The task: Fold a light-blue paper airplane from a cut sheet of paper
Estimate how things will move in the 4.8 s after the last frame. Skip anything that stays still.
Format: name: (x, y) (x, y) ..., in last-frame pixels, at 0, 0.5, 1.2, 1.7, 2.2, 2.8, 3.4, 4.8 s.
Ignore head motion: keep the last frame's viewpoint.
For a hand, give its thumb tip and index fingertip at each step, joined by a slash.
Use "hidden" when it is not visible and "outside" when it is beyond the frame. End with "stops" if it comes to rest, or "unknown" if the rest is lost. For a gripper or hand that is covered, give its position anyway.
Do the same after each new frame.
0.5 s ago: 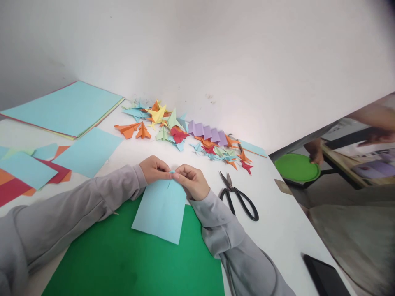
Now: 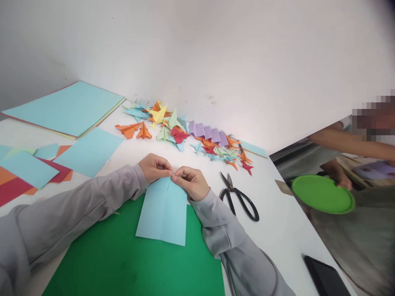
partly folded light-blue paper: (164, 210) (166, 210) (164, 214) (166, 213) (159, 210) (163, 207) (168, 204) (173, 187)
left hand: (174, 175)/(172, 174) (175, 177)/(172, 178) (174, 180)/(171, 183) (176, 180)/(171, 183) (173, 177)/(168, 183) (170, 175)/(166, 181) (172, 165)/(170, 174) (162, 159)/(163, 151)
right hand: (171, 178)/(174, 179) (174, 176)/(177, 178) (174, 177)/(176, 178) (174, 174)/(177, 175) (174, 175)/(176, 177) (179, 173)/(181, 175) (184, 170)/(188, 173) (181, 166)/(179, 169)

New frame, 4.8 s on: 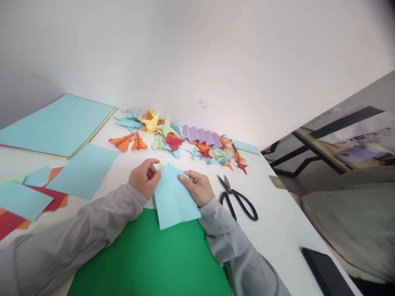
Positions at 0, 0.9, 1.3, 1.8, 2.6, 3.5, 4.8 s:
partly folded light-blue paper: (174, 198) (171, 222) (168, 222) (165, 222) stops
left hand: (160, 171)/(160, 163) (167, 199)/(171, 199) (165, 196)/(170, 191) (163, 194)/(169, 190) (161, 193)/(171, 187) stops
right hand: (179, 177)/(178, 178) (180, 199)/(179, 202) (175, 214)/(171, 197) (172, 229)/(168, 200) (171, 226)/(168, 204) (173, 222)/(169, 204) (174, 226)/(170, 208)

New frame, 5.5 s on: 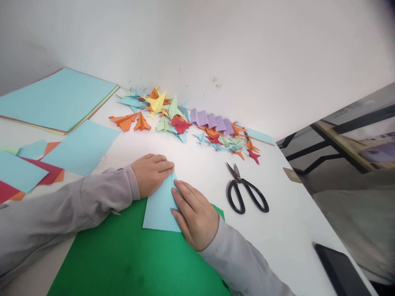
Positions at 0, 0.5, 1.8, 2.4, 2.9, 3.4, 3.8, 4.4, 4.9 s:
left hand: (166, 175)/(174, 170) (166, 175)/(175, 170) (166, 175)/(176, 170) (163, 187)/(175, 180) (163, 185)/(174, 180) (164, 184)/(175, 180) (164, 187)/(175, 182) (166, 182)/(175, 170) (174, 188)/(175, 171)
right hand: (175, 209)/(172, 191) (174, 209)/(171, 191) (174, 209)/(171, 191) (174, 209)/(172, 191) (172, 211)/(171, 190) (168, 226)/(176, 204) (173, 229)/(181, 220) (166, 205)/(169, 180) (160, 212)/(170, 180)

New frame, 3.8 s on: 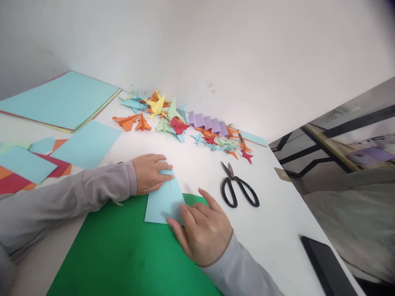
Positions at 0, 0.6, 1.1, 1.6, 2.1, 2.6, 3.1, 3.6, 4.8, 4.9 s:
partly folded light-blue paper: (165, 199) (163, 196) (162, 196) (162, 194) (162, 194) (163, 188) (164, 188) (162, 185) (163, 189) (163, 189)
left hand: (163, 182)/(173, 179) (165, 178)/(174, 168) (172, 184)/(174, 168) (171, 184)/(174, 168) (169, 179)/(174, 168) (166, 168)/(172, 161) (164, 177)/(172, 167) (160, 188)/(172, 177) unknown
right hand: (171, 218)/(179, 211) (165, 198)/(168, 176) (159, 204)/(169, 176) (159, 206)/(168, 176) (161, 215)/(170, 180) (168, 214)/(173, 183) (179, 209)/(179, 191) (172, 197)/(171, 187) (176, 185)/(169, 177) (176, 184)/(170, 176)

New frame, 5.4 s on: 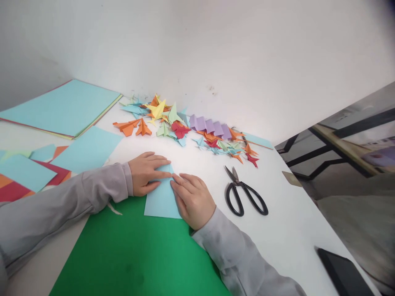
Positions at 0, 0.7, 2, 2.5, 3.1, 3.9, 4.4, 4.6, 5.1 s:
partly folded light-blue paper: (164, 195) (163, 193) (166, 194) (166, 192) (187, 177) (186, 173) stops
left hand: (158, 183)/(173, 176) (159, 183)/(168, 169) (164, 185)/(177, 176) (169, 198)/(178, 180) (174, 196)/(168, 173) (170, 198)/(171, 186) (161, 206)/(173, 197) stops
right hand: (176, 191)/(169, 183) (177, 191)/(169, 183) (172, 219)/(178, 203) (174, 212)/(178, 200) (195, 190)/(197, 182) (184, 189)/(175, 184) (186, 191)/(182, 188) stops

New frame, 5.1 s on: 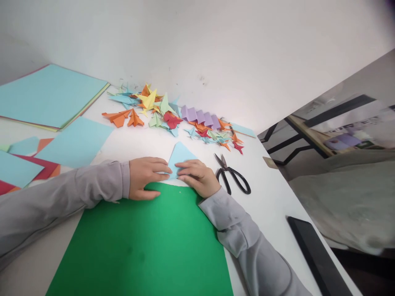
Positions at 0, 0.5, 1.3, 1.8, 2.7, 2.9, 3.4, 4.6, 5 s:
left hand: (159, 193)/(171, 182) (159, 193)/(171, 183) (160, 195)/(174, 183) (160, 194)/(174, 183) (160, 194)/(174, 182) (160, 194)/(173, 183) (160, 194)/(173, 183) (158, 187)/(174, 183) (156, 183)/(171, 185)
right hand: (179, 177)/(177, 176) (173, 165)/(178, 166) (174, 164)/(179, 166) (173, 165)/(180, 166) (180, 165)/(180, 162) (182, 164)/(180, 162) (181, 165)/(177, 161) (181, 165)/(175, 164) (181, 165)/(175, 165)

